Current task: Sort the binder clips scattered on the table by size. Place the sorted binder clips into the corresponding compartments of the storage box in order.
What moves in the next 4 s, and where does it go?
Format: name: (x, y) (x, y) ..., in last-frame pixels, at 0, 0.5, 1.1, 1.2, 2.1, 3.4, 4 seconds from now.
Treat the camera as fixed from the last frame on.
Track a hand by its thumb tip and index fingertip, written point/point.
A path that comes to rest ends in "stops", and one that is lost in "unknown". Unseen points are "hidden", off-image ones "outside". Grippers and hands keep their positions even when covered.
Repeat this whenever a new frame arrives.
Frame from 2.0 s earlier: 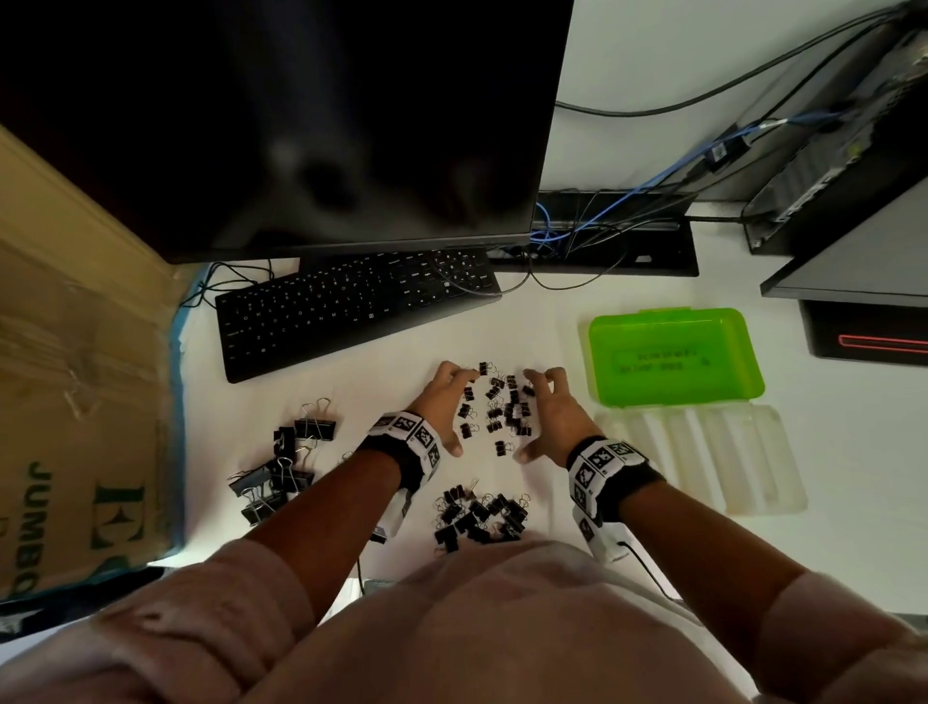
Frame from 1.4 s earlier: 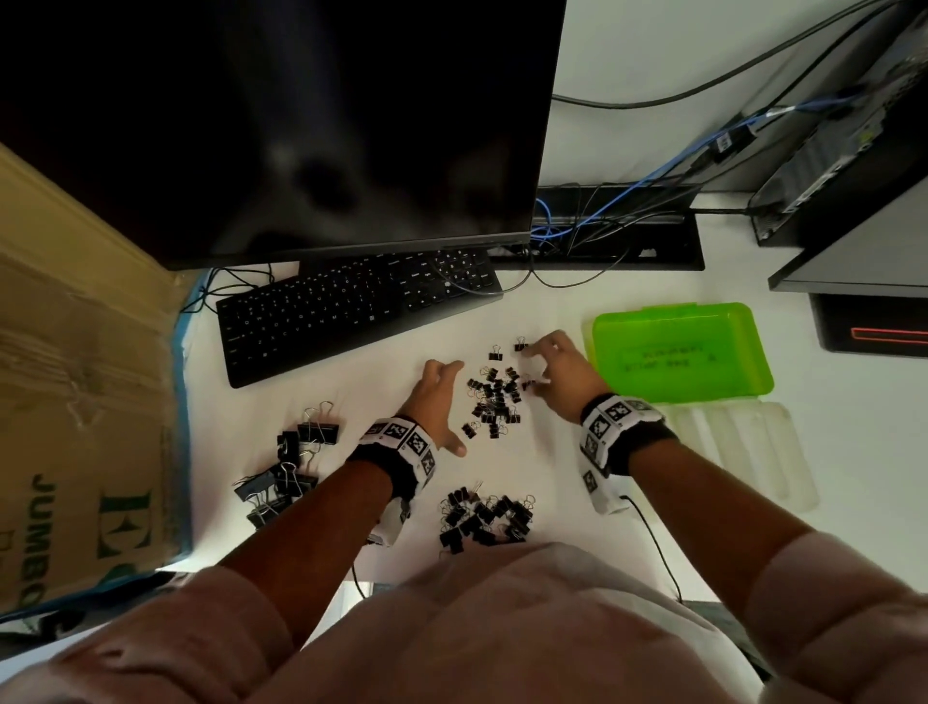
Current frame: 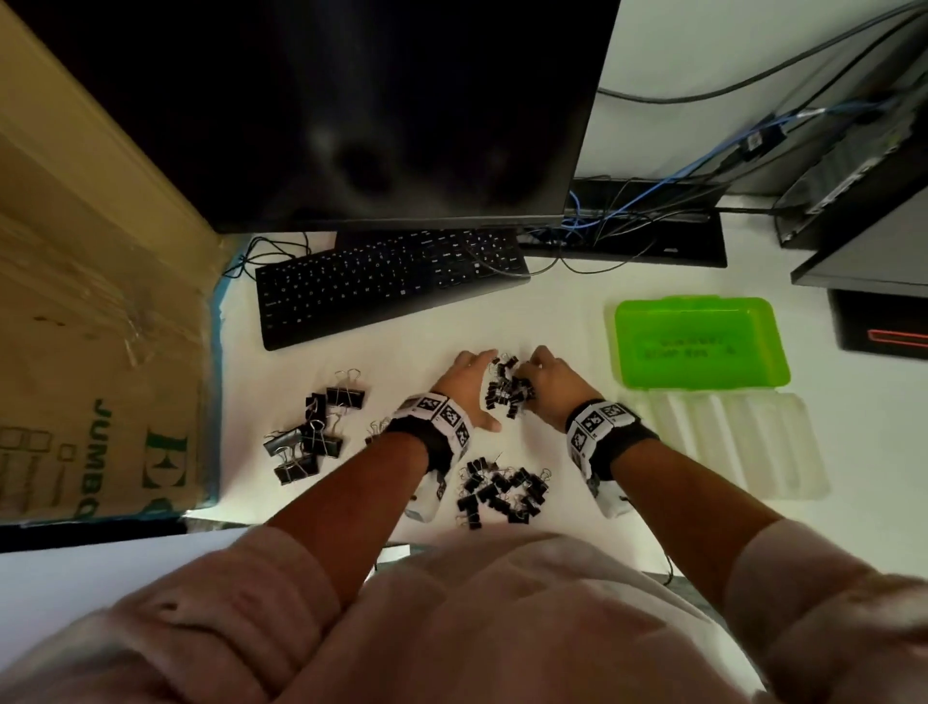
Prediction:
bunch of tiny black binder clips: (506, 386) (536, 399) (615, 412) (638, 419) (653, 451) stops
left hand: (498, 429)/(492, 352) (528, 417)/(527, 408) (596, 408)/(596, 403) (630, 421)/(634, 416) (516, 405)/(529, 329) (494, 396)/(512, 405) (614, 426)/(623, 420)
right hand: (526, 402)/(518, 373) (556, 420)/(550, 402) (662, 445)/(658, 430) (665, 448)/(662, 432) (589, 454)/(577, 403) (590, 431)/(578, 426) (660, 445)/(649, 436)

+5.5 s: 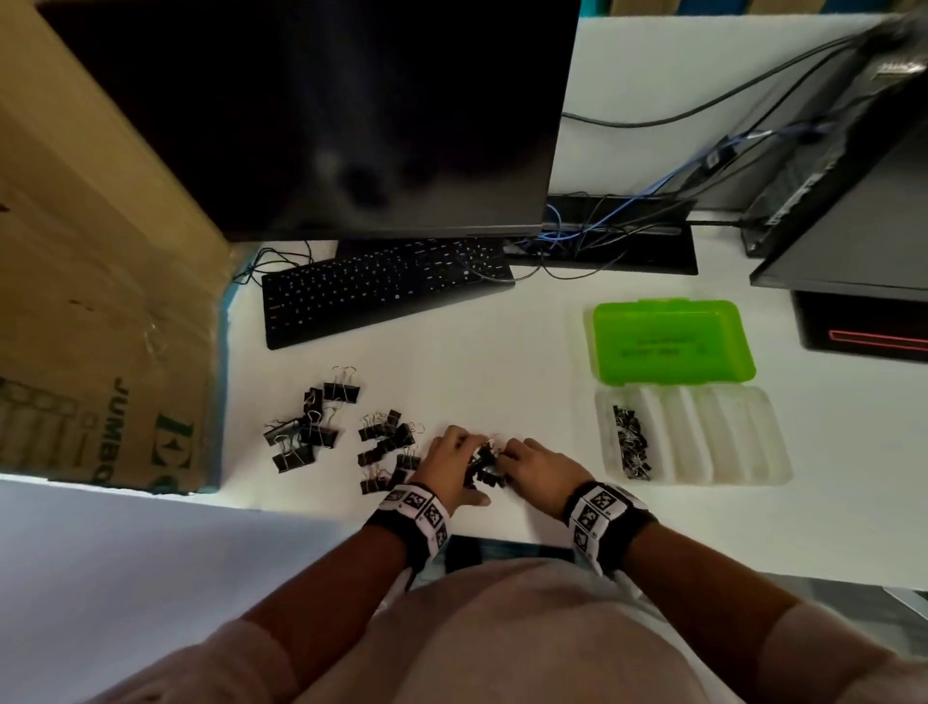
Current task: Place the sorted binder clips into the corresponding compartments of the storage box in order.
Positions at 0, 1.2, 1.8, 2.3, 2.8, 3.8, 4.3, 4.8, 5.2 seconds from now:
bunch of small black binder clips: (486, 466) (633, 421) (692, 438) (674, 427) stops
left hand: (487, 499)/(485, 438) (583, 427)/(585, 426) (679, 430)/(690, 419) (651, 401)/(713, 394) (520, 473)/(524, 428) (566, 451)/(566, 431) (558, 448)/(560, 431) (554, 440)/(559, 421) (576, 408)/(580, 391)
right hand: (512, 477)/(497, 460) (678, 426)/(681, 419) (701, 455)/(705, 421) (685, 444)/(679, 430) (662, 429)/(656, 414) (627, 410)/(641, 416) (664, 393)/(667, 399) (685, 437)/(679, 421) (693, 446)/(682, 427)

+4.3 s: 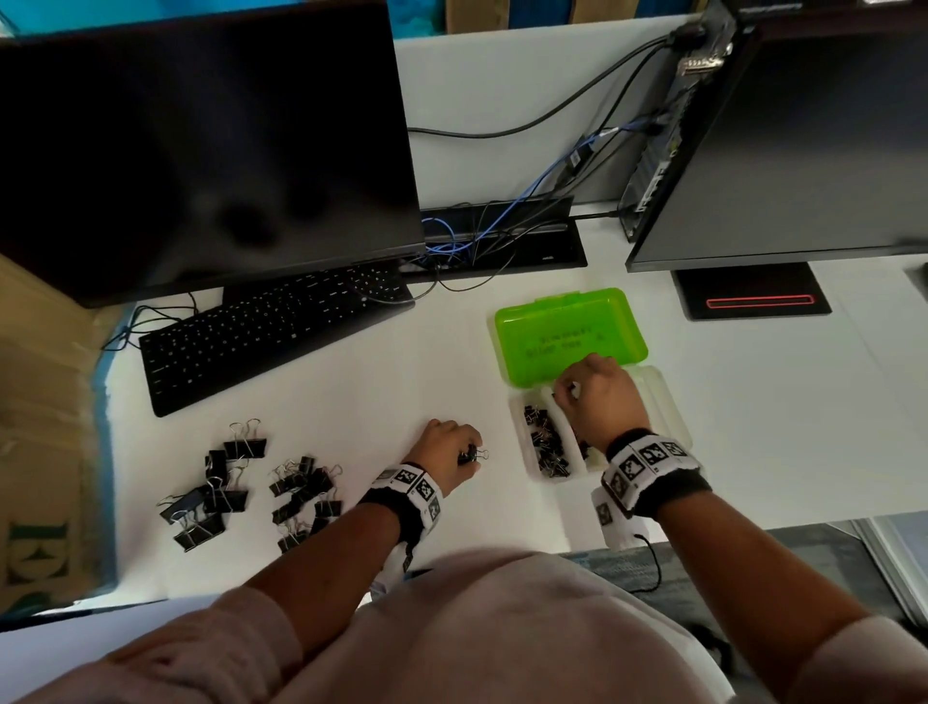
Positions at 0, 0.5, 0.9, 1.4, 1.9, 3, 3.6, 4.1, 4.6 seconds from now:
bunch of medium black binder clips: (303, 501) (303, 501) (303, 501) (303, 501) (303, 501) (293, 519) (352, 494) (399, 480) (416, 472)
left hand: (478, 462)/(478, 444) (473, 455)/(476, 434) (487, 419)/(488, 401) (608, 422)/(616, 402) (577, 438)/(602, 423) (319, 562)/(250, 495) (358, 536)/(331, 457) (387, 515)/(389, 470) (409, 516)/(412, 450)
right hand: (564, 389)/(568, 394) (591, 427)/(585, 412) (599, 435)/(588, 418) (645, 433)/(623, 399) (594, 466)/(602, 453) (327, 532)/(271, 477) (384, 487)/(352, 459) (433, 479)/(425, 455) (451, 473)/(438, 460)

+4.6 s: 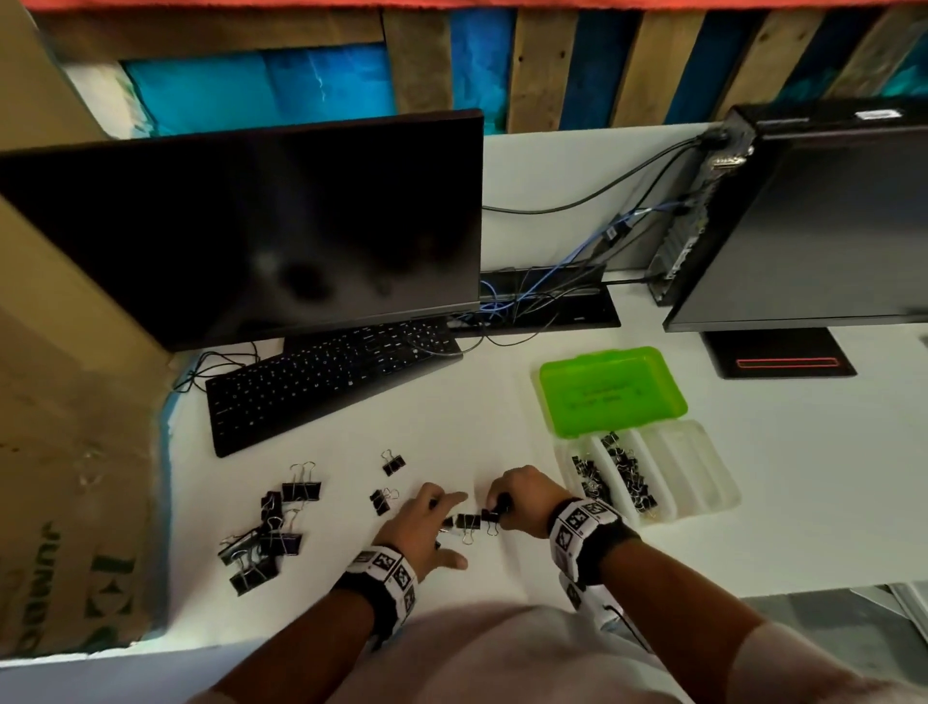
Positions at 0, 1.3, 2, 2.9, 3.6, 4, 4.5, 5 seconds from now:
bunch of medium black binder clips: (470, 518) (489, 471) (594, 417) (672, 463) (641, 461) stops
left hand: (463, 564)/(464, 497) (489, 470)/(500, 471) (597, 415)/(606, 418) (664, 454)/(682, 437) (459, 428)/(464, 406) (419, 508)/(411, 481) (540, 453)/(539, 439) (669, 471)/(667, 454)
right hand: (506, 520)/(492, 507) (678, 456)/(684, 461) (659, 460)/(655, 458) (678, 479)/(688, 449) (661, 476)/(670, 454) (655, 478)/(672, 455) (626, 493)/(670, 454) (651, 494)/(677, 453)

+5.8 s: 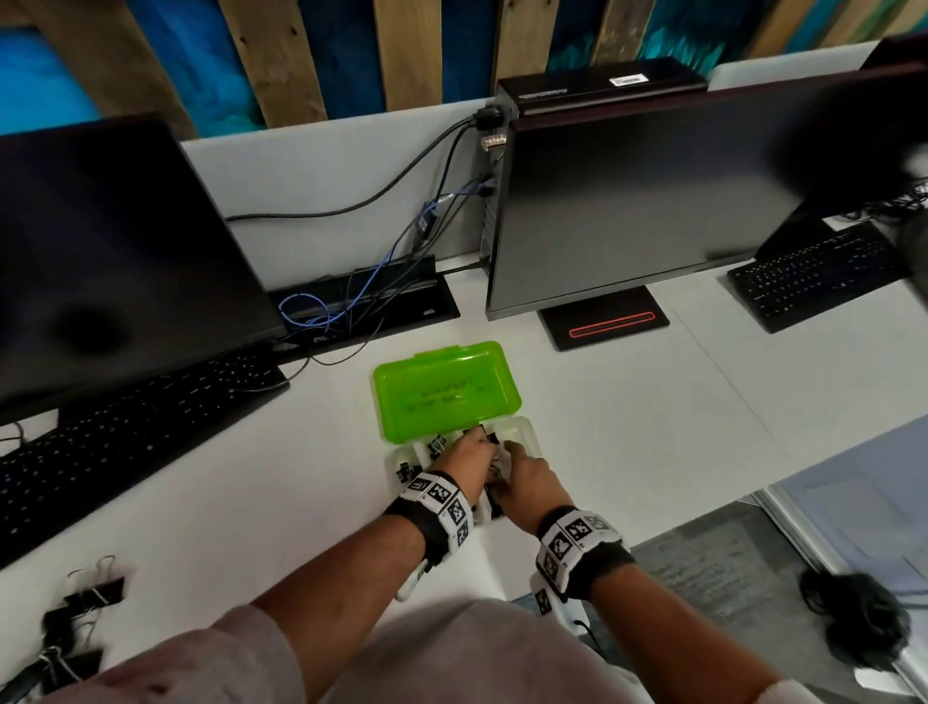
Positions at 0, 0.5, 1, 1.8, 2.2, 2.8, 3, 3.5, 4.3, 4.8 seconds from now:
bunch of large black binder clips: (70, 633) (70, 633) (70, 633) (69, 633) (190, 598) (269, 525) (280, 525) (316, 464) (551, 466) (552, 468)
left hand: (484, 467)/(494, 449) (478, 481)/(481, 464) (236, 537)/(256, 503) (116, 646)/(53, 610) (212, 619)/(188, 588) (280, 544)/(247, 560) (283, 529)/(259, 544) (313, 460)/(299, 478) (548, 455)/(551, 428) (567, 431)/(552, 418)
right hand: (497, 480)/(507, 444) (492, 498)/(492, 436) (469, 487)/(490, 424) (113, 598)/(44, 579) (224, 568)/(195, 550) (326, 549)/(335, 540) (415, 477)/(427, 470) (494, 446)/(509, 440) (566, 450)/(563, 454) (552, 451)/(563, 459)

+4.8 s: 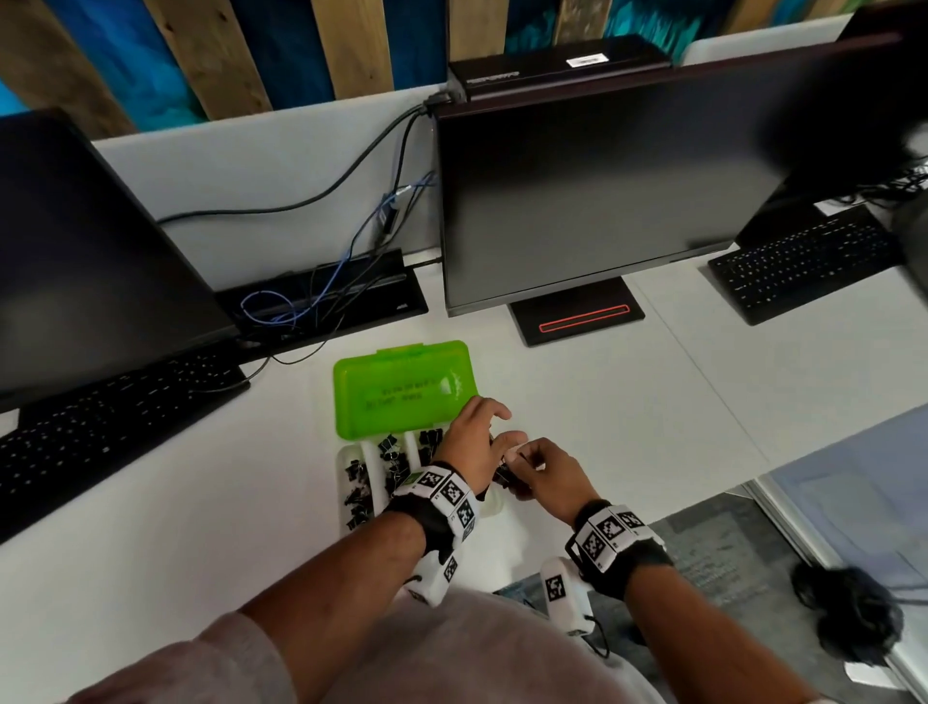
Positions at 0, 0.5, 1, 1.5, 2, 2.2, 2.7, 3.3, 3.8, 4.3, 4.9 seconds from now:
bunch of large black binder clips: (506, 470) (512, 461) (492, 450) (490, 459) (492, 458) (496, 461) (497, 460) (502, 447) (503, 437) (495, 427) (504, 455)
left hand: (521, 432)/(506, 418) (510, 451)/(514, 441) (483, 449)/(478, 442) (480, 480)/(480, 448) (485, 493)/(485, 466) (477, 486)/(480, 474) (471, 484)/(491, 449) (496, 474)/(492, 460) (495, 469)/(485, 415) (499, 469)/(482, 423) (515, 489)/(492, 448)
right hand: (507, 452)/(520, 460) (522, 443)/(518, 447) (503, 436)/(522, 441) (510, 467)/(502, 442) (513, 473)/(508, 435) (493, 477)/(499, 443) (503, 468)/(487, 439) (510, 420)/(506, 421) (517, 414)/(515, 416) (506, 413)/(503, 416) (517, 434)/(511, 439)

